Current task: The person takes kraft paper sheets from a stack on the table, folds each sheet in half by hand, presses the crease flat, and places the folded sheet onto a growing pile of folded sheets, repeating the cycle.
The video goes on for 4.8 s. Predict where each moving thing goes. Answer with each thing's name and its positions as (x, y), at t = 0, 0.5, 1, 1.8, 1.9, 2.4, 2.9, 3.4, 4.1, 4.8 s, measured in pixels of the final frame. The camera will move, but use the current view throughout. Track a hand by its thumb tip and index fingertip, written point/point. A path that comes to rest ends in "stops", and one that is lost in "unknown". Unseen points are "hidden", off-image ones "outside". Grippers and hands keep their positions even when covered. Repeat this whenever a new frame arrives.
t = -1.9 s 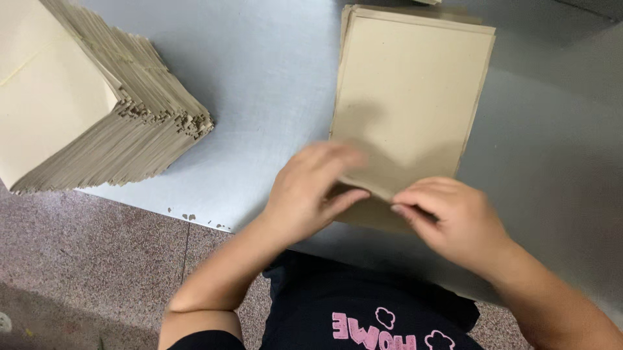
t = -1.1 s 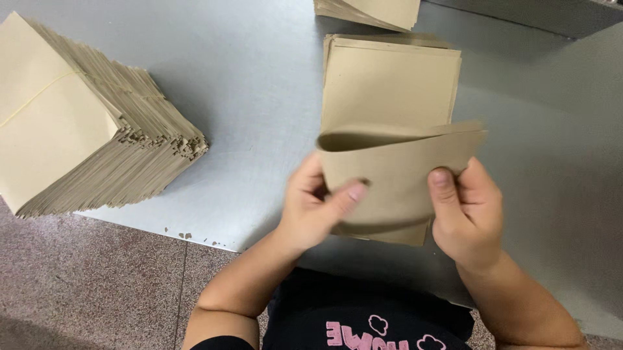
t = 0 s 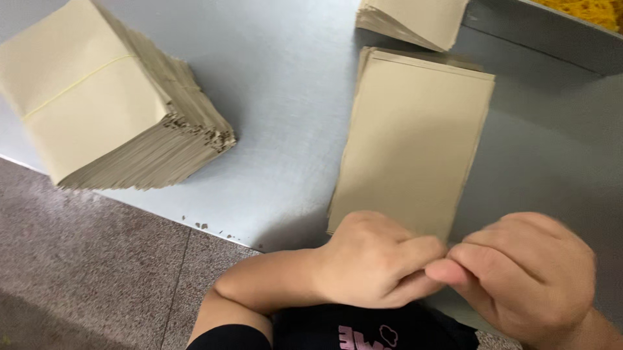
kraft paper sheet: (443, 264) (316, 140) (310, 148) stops
kraft paper sheet: (413, 151) (413, 151) (413, 151) (413, 151) (413, 151) (423, 147) (424, 145) (449, 191) (437, 188) (448, 239)
left hand: (446, 275)/(421, 264) (278, 162)/(276, 177) (346, 237)/(361, 217) (345, 243)/(357, 221) (344, 242)/(357, 221) (348, 232)/(356, 220) (355, 222)/(365, 206) (391, 225)/(404, 175) (384, 197)/(387, 179) (381, 267)/(358, 263)
right hand: (443, 261)/(468, 251) (417, 218)/(430, 182) (390, 249)/(388, 213) (394, 244)/(390, 214) (395, 241)/(390, 215) (396, 240)/(390, 216) (390, 241)/(391, 214) (464, 202)/(497, 150) (462, 196)/(454, 179) (481, 193)/(491, 202)

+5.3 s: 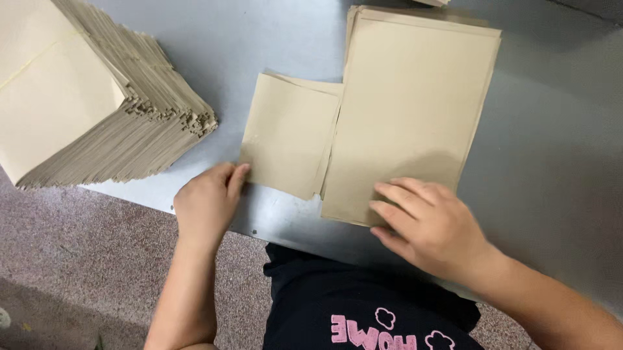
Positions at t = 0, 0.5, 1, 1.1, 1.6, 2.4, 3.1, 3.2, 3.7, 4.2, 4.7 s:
kraft paper sheet: (289, 136) (278, 114) (279, 113) (279, 113) (279, 113) (279, 113) (279, 113) (279, 113) (279, 113) (279, 113) hidden
kraft paper sheet: (413, 124) (411, 122) (415, 174) (437, 164) (314, 118) (406, 166) (414, 172) (413, 179) (455, 216) (318, 150) (266, 115)
kraft paper sheet: hidden hidden hidden (556, 113) (537, 116) (428, 112) (428, 112) (428, 112) (428, 112) (428, 112) (417, 116)
left hand: (246, 163)/(230, 169) (297, 170)/(297, 147) (379, 204)/(369, 98) (387, 184)/(391, 111) (286, 115)/(274, 89) (395, 178)/(337, 112) (371, 179)/(369, 163) (361, 169)/(366, 161) (390, 244)/(382, 236) (264, 142)/(251, 116) (337, 219)/(350, 173)
right hand: (379, 226)/(382, 204) (382, 221)/(384, 211) (462, 204)/(459, 206) (466, 197)/(464, 193) (568, 154)/(561, 146) (445, 177)/(447, 122) (472, 163)/(460, 156) (472, 155)/(466, 147) (475, 191)/(494, 199) (403, 213)/(433, 165) (386, 218)/(386, 200)

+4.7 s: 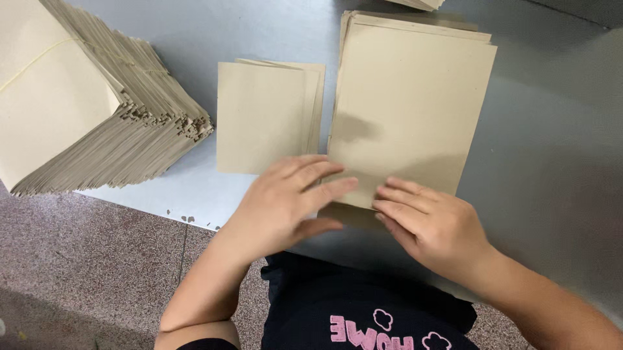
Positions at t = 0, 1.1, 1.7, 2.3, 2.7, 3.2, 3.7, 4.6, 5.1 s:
kraft paper sheet: (409, 119) (420, 189) (411, 195) (402, 208) (386, 261) (322, 123) (262, 123) stops
left hand: (332, 221)/(345, 175) (389, 207)/(373, 165) (364, 201)/(357, 178) (364, 203)/(369, 197) (382, 239)/(390, 230) (256, 172)/(264, 173) (307, 213)/(308, 180) (335, 228)/(342, 202) (331, 228)/(339, 205)
right hand: (381, 220)/(381, 202) (444, 188)/(436, 172) (411, 201)/(414, 184) (436, 195)/(443, 182) (400, 240)/(423, 212) (436, 176)/(454, 151) (368, 232)/(369, 198) stops

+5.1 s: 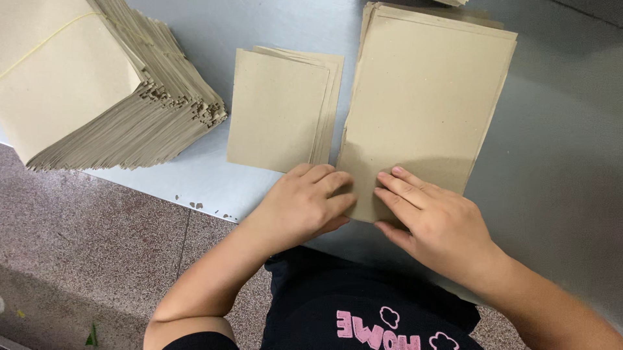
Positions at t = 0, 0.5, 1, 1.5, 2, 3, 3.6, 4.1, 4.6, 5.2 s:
left hand: (340, 222)/(350, 199) (340, 221)/(347, 199) (351, 204)/(347, 196) (356, 214)/(342, 200) (346, 220)/(349, 209) (346, 213)/(357, 208) (336, 219)/(351, 213) (338, 222)/(349, 215) (336, 211)/(350, 192) (370, 195)/(350, 142)
right hand: (381, 228)/(381, 194) (384, 228)/(381, 193) (385, 223)/(384, 208) (386, 227)/(388, 208) (400, 198)/(404, 195) (388, 225)/(391, 205) (388, 225)/(390, 206) (387, 230)/(386, 207) (392, 226)/(386, 203) (396, 208)/(394, 189)

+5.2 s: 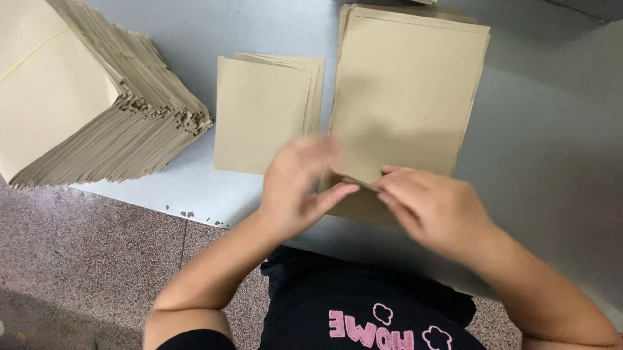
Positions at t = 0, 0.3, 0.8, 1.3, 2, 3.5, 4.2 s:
kraft paper sheet: (407, 107) (405, 182) (421, 171) (420, 218) (256, 121) stops
left hand: (356, 192)/(333, 142) (381, 212)/(369, 129) (378, 174)/(366, 157) (387, 244)/(349, 249) (218, 118)/(210, 114) (330, 209)/(338, 200) (328, 214)/(328, 208)
right hand: (384, 204)/(381, 186) (443, 194)/(451, 166) (459, 165)/(452, 155) (449, 173)/(475, 172) (366, 223)/(370, 187) (375, 226)/(367, 197) (378, 228)/(367, 196)

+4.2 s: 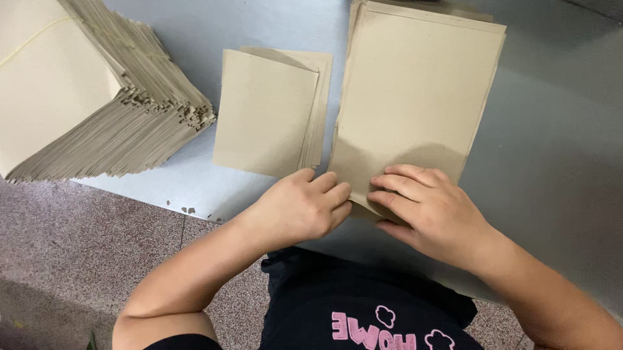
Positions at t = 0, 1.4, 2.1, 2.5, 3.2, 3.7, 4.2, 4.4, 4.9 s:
kraft paper sheet: (418, 115) (419, 117) (426, 194) (432, 162) (404, 191) (406, 205) (264, 116) stops
kraft paper sheet: hidden hidden hidden hidden (432, 107) (466, 108) (488, 128) (468, 124) (421, 123)
left hand: (332, 214)/(332, 208) (343, 212)/(347, 202) (371, 220)/(345, 101) (413, 188)/(394, 146) (412, 203)/(392, 197) (349, 224)/(327, 215) (243, 125)/(206, 84) (303, 184)/(307, 164) (331, 219)/(337, 208)
right hand: (382, 229)/(372, 197) (374, 225)/(375, 202) (431, 257)/(428, 231) (458, 169)/(474, 133) (408, 181)/(419, 168) (443, 150)/(449, 151) (392, 201)/(410, 147) (397, 202)/(388, 172) (379, 217)/(362, 200)

